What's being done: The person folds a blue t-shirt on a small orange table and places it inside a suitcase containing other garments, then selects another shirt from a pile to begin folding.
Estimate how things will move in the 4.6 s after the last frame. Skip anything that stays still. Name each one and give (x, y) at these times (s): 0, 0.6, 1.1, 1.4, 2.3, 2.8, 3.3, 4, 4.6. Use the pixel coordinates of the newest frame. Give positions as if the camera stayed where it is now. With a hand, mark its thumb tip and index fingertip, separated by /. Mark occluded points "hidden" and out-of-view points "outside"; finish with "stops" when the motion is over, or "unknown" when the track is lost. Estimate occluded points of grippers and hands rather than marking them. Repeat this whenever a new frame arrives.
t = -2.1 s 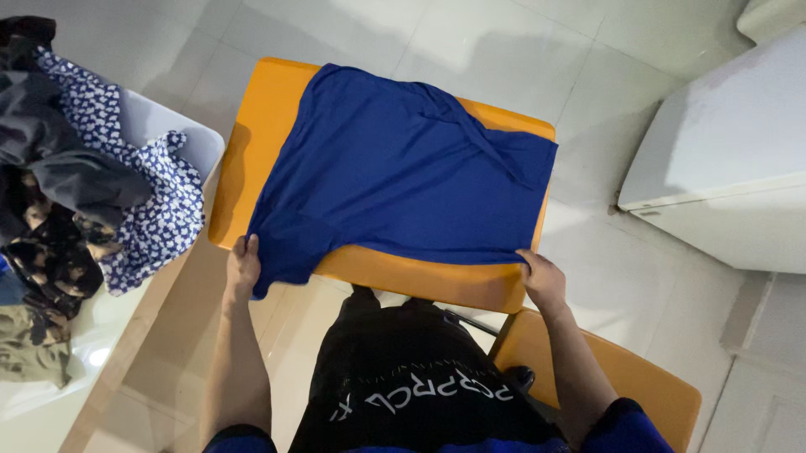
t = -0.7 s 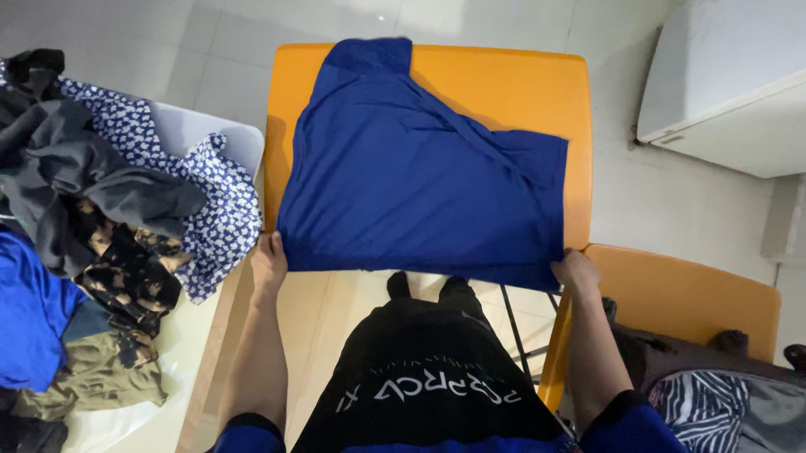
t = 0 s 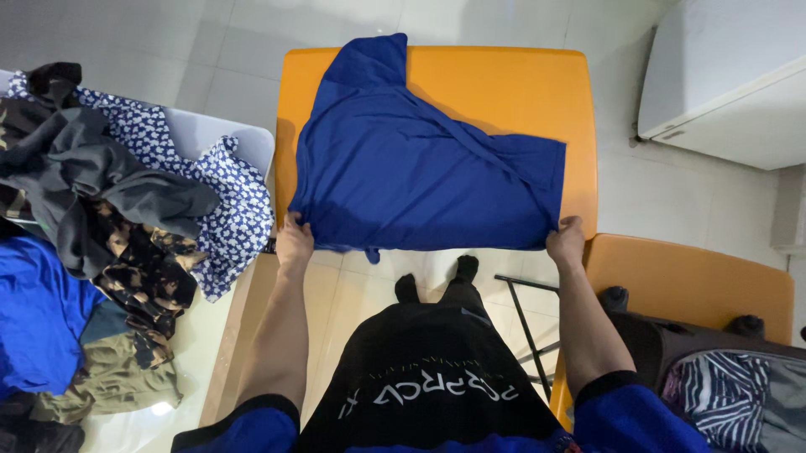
navy blue t-shirt: (409, 174) (409, 175) (423, 167) (433, 157) (443, 151) (450, 129) (453, 112) (445, 90) (441, 99)
left hand: (306, 223)/(298, 217) (320, 225)/(315, 223) (363, 183)/(357, 169) (337, 131)/(335, 123) (339, 81)/(330, 83) (324, 33)/(333, 48) outside/(325, 8) (338, 63)/(322, 49) (319, 150)/(300, 146)
right hand: (553, 228)/(567, 216) (542, 223)/(553, 204) (573, 143)/(572, 142) (581, 111)/(579, 107) (569, 92)/(565, 94) (572, 50)/(570, 57) (568, 27)/(570, 32) (547, 58)/(554, 45) (558, 145)/(575, 138)

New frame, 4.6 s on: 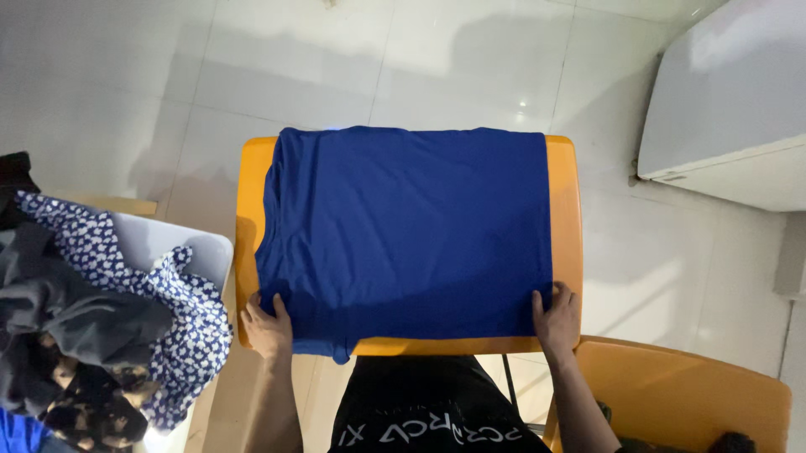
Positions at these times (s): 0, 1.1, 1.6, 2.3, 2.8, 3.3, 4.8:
navy blue t-shirt: (409, 237) (404, 260) (398, 270) (395, 280) (399, 278) (410, 274) (416, 252)
left hand: (277, 295)/(255, 292) (254, 361)/(248, 360) (258, 377)/(260, 384) (238, 384)/(236, 381) (253, 307)/(240, 306) (247, 314)/(240, 318) (281, 154)/(272, 167)
right hand: (537, 293)/(556, 283) (557, 346)/(562, 350) (537, 376)/(546, 371) (550, 383)/(557, 376) (541, 319)/(559, 315) (555, 329)/(569, 332) (549, 158)/(560, 137)

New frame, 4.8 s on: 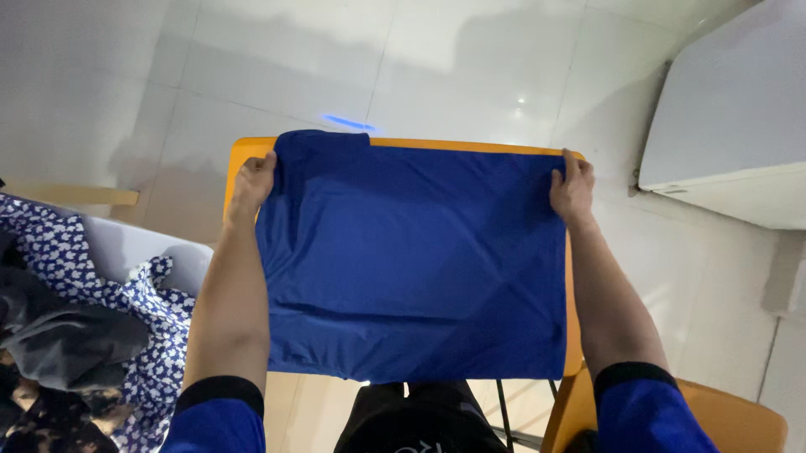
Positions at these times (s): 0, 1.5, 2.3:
navy blue t-shirt: (413, 262) (406, 262) (405, 281)
left hand: (273, 155)/(263, 166) (241, 211)/(221, 217) (307, 359)/(285, 333)
right hand: (557, 172)/(569, 150) (557, 248)/(570, 243) (528, 348)/(550, 327)

